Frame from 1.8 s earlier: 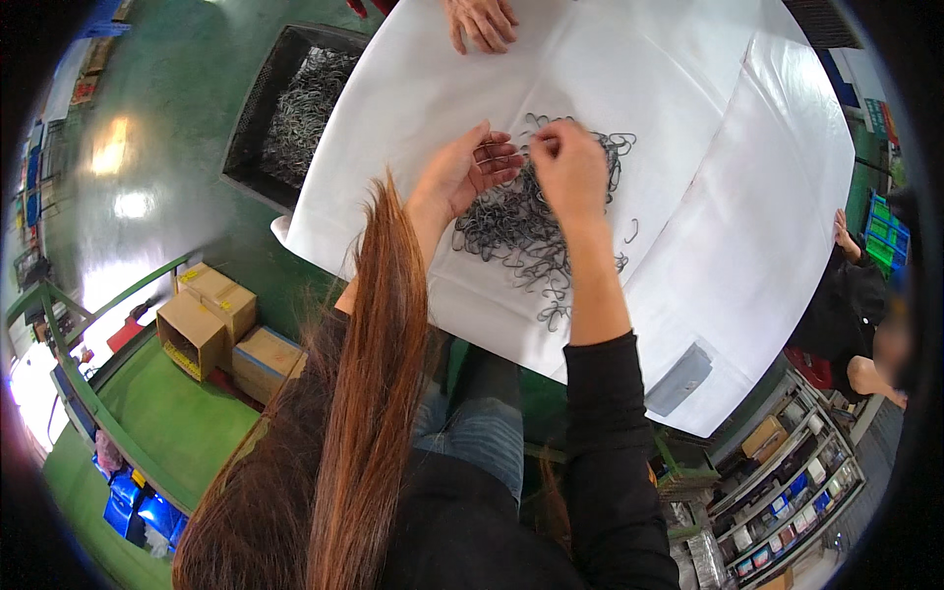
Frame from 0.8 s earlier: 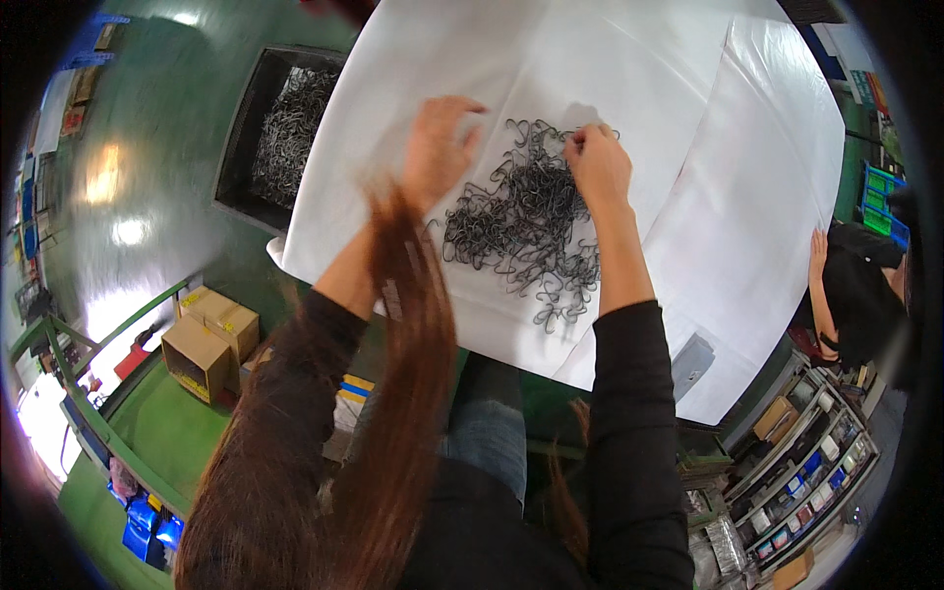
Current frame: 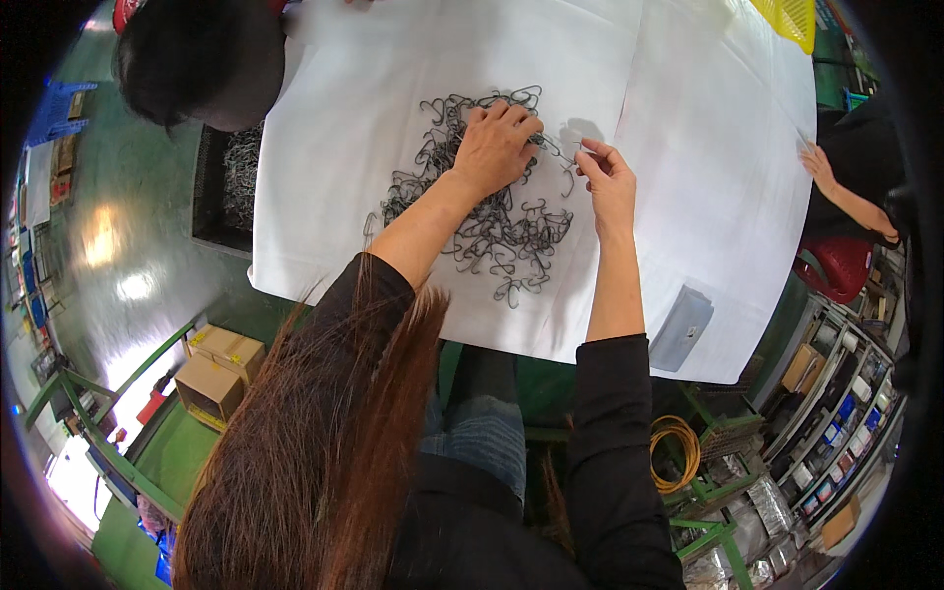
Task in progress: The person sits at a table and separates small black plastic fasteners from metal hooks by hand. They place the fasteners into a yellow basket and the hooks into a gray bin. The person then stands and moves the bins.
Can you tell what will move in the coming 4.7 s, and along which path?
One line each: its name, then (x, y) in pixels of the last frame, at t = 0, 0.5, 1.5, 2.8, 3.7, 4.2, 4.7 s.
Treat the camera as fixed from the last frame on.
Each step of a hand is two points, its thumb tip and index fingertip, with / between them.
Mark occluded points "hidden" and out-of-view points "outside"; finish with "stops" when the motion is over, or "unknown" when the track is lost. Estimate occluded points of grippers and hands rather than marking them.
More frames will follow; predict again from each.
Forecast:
single metal hook: (568, 158) (599, 189) (441, 130) (252, 195) hidden hidden hidden
single metal hook: hidden hidden (516, 100) (368, 103) hidden hidden hidden
left hand: (529, 147)/(536, 131) (518, 122)/(511, 117) (428, 115)/(442, 122) (256, 196)/(256, 191) (251, 205)/(252, 202) (289, 209)/(294, 201) (246, 199)/(254, 197)
right hand: (579, 154)/(582, 144) (602, 170)/(593, 171) (521, 99)/(519, 101) (369, 108)/(386, 102) (298, 125)/(298, 113) (464, 196)/(461, 187) (484, 268)/(484, 258)

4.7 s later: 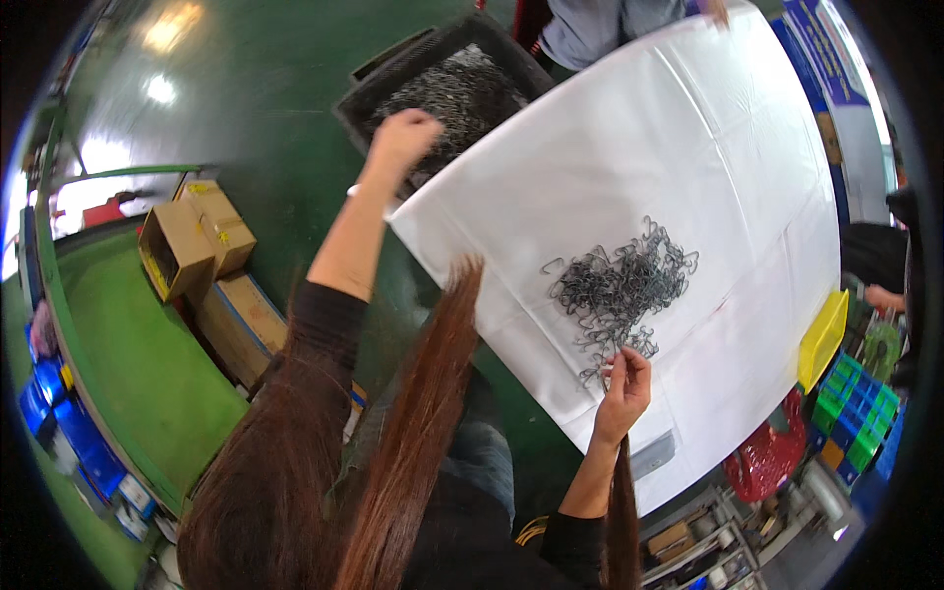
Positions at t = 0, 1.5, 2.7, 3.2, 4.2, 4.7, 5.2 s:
gray plastic bin of metal hooks: (448, 103) (448, 103) (448, 103) (448, 103) (222, 154) (194, 185) (236, 183)
pile of black hook fasteners: (619, 288) (619, 288) (619, 288) (619, 288) (619, 288) (609, 266) (562, 237)
left hand: (441, 133)/(439, 135) (270, 233)/(285, 234) (433, 141)/(372, 117) (421, 118)/(369, 98) (189, 277)/(188, 246) (171, 305)/(174, 292) (206, 334)/(206, 311)
right hand: (619, 357)/(620, 350) (370, 217)/(372, 217) (474, 296)/(478, 290) (430, 328)/(433, 323) (631, 384)/(648, 398) (635, 251)/(659, 245) (678, 229)/(697, 225)

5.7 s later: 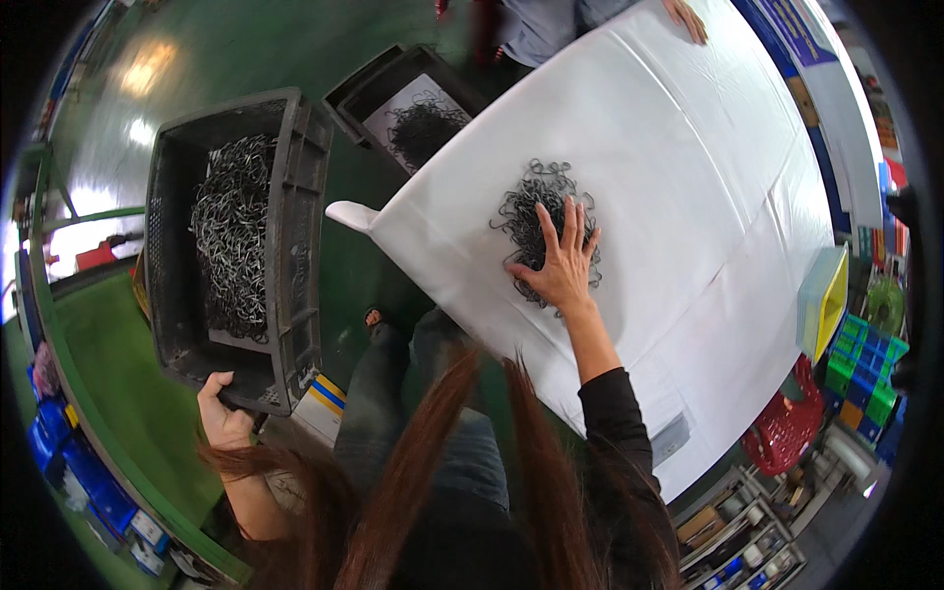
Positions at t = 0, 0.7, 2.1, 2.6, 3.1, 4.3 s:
gray plastic bin of metal hooks: (239, 248) (230, 246) (236, 234) (245, 231) (238, 235) (421, 168)
pile of black hook fasteners: (546, 229) (508, 168) (468, 167) (468, 167) (468, 167) hidden
left hand: (234, 381)/(236, 367) (216, 361)/(215, 344) (219, 360)/(225, 348) (220, 368)/(223, 348) (218, 366)/(221, 344) (338, 291)/(351, 261)
right hand: (513, 265)/(540, 204) (502, 172)/(492, 138) (640, 342)/(655, 350) (565, 183)/(587, 166) (580, 169)/(603, 153) (581, 335)/(606, 333)

